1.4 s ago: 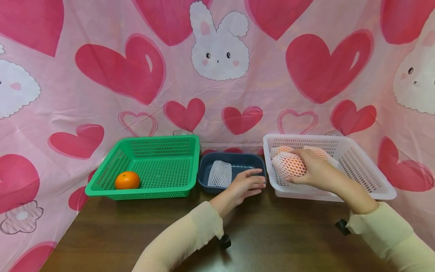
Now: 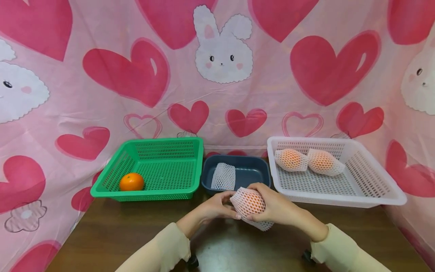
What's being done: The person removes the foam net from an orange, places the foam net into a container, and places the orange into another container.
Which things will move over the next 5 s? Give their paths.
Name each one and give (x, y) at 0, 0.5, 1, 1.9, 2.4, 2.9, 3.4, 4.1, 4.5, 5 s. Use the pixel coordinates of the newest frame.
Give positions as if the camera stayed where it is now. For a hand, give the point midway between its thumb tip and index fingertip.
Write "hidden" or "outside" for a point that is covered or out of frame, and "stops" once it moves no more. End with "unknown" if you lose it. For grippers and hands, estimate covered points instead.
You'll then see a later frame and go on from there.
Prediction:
orange: (251, 205) (242, 212) (239, 216) (238, 218) (239, 220) (239, 223) stops
white foam net: (250, 207) (241, 214) (239, 218) (238, 215) (239, 216) (240, 219) (241, 217) (239, 214) (237, 210) (235, 208)
left hand: (241, 208) (236, 211) (234, 213) (234, 210) (235, 211) (235, 211) (238, 215) (235, 212) (234, 207) (237, 213)
right hand: (248, 206) (240, 212) (239, 215) (241, 216) (244, 219) (246, 218) (244, 213) (244, 218) (242, 216) (241, 216)

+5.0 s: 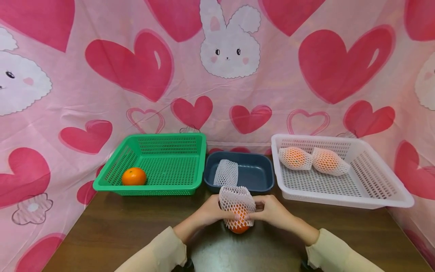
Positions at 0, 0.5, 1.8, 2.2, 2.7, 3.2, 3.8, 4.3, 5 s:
orange: (239, 221) (238, 219) (235, 216) (235, 216) (235, 216) (234, 216) (234, 216) (229, 209) (219, 197)
white foam net: (237, 206) (238, 201) (240, 174) (244, 165) (243, 167) (242, 170) stops
left hand: (239, 211) (237, 206) (241, 216) (241, 215) (242, 215) (241, 215) (241, 214) (236, 205) (225, 193)
right hand: (244, 214) (244, 213) (246, 185) (250, 172) (252, 168) (248, 170) (245, 173) (242, 171) (230, 169)

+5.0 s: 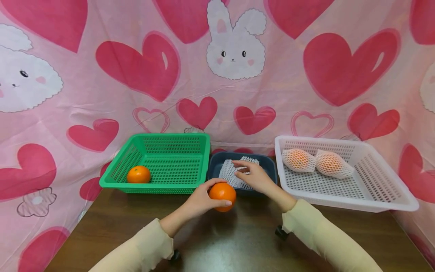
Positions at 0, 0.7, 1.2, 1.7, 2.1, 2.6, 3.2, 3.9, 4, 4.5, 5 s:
orange: (222, 196) (204, 181) (194, 172) (182, 165) (174, 163) (166, 173) (161, 175) (159, 177) stops
left hand: (228, 192) (210, 175) (198, 165) (185, 160) (177, 158) (170, 171) (166, 174) (168, 174) (169, 172) (179, 163) (190, 159)
right hand: (234, 169) (218, 172) (206, 174) (205, 173) (205, 173) (205, 173) (205, 173) (205, 174) (206, 174) (208, 175) (218, 177)

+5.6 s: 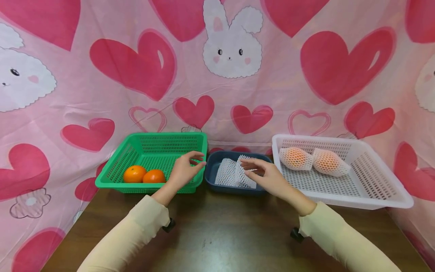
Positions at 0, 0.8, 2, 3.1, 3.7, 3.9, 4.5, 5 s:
white foam net: (330, 162) (330, 162) (330, 162) (321, 160) (323, 163) (323, 163) (325, 166) (326, 167)
left hand: (204, 160) (224, 161) (272, 172) (281, 175) stops
right hand: (244, 167) (304, 157) (332, 151) (327, 160) (328, 164) (327, 164) (330, 165) (332, 166)

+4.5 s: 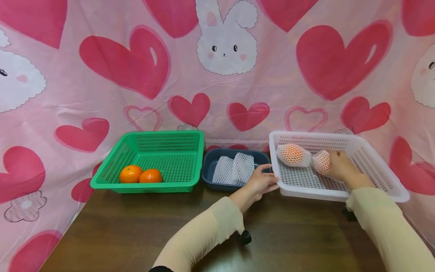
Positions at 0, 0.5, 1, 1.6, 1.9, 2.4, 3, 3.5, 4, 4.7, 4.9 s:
orange: (324, 162) (325, 163) (328, 165) (318, 163) (312, 160) (295, 164) (270, 184) (253, 202) (245, 207) (246, 213) (246, 214)
white foam net: (322, 162) (323, 164) (328, 166) (317, 165) (311, 162) (294, 165) (270, 189) (253, 206) (245, 209) stops
left hand: (278, 173) (276, 172) (275, 173) (273, 176) (272, 179) (263, 186) (250, 194) (243, 201) stops
right hand: (327, 162) (329, 162) (332, 165) (317, 162) (311, 159) (292, 164) (266, 184) (250, 203) (242, 209) (247, 203) (248, 204)

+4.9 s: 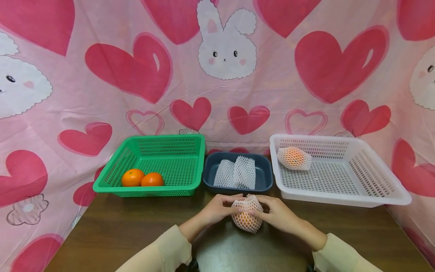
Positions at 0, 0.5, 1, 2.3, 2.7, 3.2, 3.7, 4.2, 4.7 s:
orange: (247, 216) (247, 217) (248, 218) (245, 218) (244, 218) (244, 218) (243, 217) (240, 217) (238, 217)
left hand: (245, 206) (244, 205) (243, 207) (243, 208) (239, 208) (244, 209) (240, 209) (236, 205) (239, 208)
right hand: (249, 207) (251, 209) (252, 207) (251, 209) (251, 213) (252, 208) (247, 215) (247, 218) (248, 213)

